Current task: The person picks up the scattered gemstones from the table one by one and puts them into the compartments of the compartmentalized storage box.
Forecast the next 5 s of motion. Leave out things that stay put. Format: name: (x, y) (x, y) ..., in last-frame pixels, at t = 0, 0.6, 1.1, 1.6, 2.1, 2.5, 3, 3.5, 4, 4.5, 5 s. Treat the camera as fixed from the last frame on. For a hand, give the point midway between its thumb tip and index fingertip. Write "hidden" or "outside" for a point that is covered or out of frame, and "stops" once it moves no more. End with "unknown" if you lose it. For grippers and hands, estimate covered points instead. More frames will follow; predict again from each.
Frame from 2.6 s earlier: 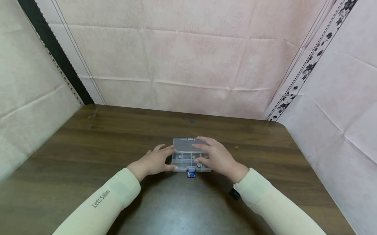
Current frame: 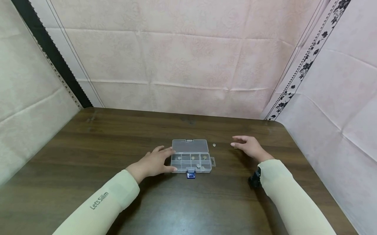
small amber gemstone: (235, 147) (235, 147) (235, 147) (235, 147) (233, 146) (230, 141) (227, 142) (220, 146) (209, 150) (200, 154) (192, 157)
right hand: (230, 141) (231, 144) (231, 146) (231, 147) (231, 148) (229, 142) (226, 143) (219, 146) (209, 151) (199, 156) (191, 159)

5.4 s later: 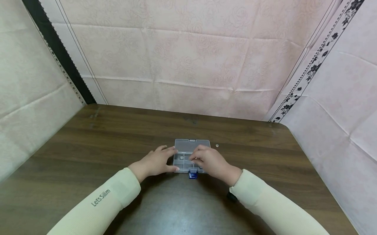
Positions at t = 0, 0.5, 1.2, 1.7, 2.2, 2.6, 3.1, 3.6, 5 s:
right hand: (189, 162) (186, 165) (185, 160) (190, 155) (200, 147) (207, 142) (212, 138) (213, 137) (215, 143)

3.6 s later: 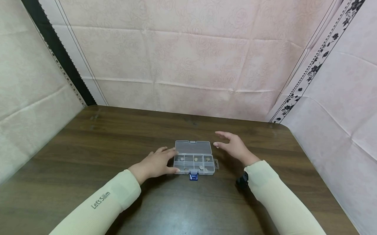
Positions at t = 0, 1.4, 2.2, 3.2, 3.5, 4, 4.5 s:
small pale gemstone: hidden hidden (216, 147) (216, 142) (217, 139) (212, 141) (207, 145)
right hand: (213, 138) (215, 144) (214, 147) (216, 143) (216, 140) (211, 141) (206, 146)

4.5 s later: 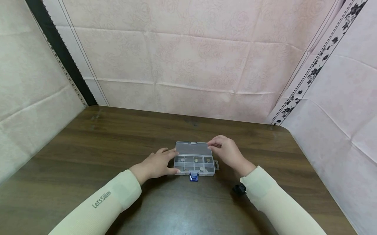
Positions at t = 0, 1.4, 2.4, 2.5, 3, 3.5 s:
small pale gemstone: (208, 146) (189, 154) (179, 162) (179, 162) (179, 164) hidden
right hand: (207, 147) (187, 156) (178, 165) (178, 166) (177, 167) (175, 160)

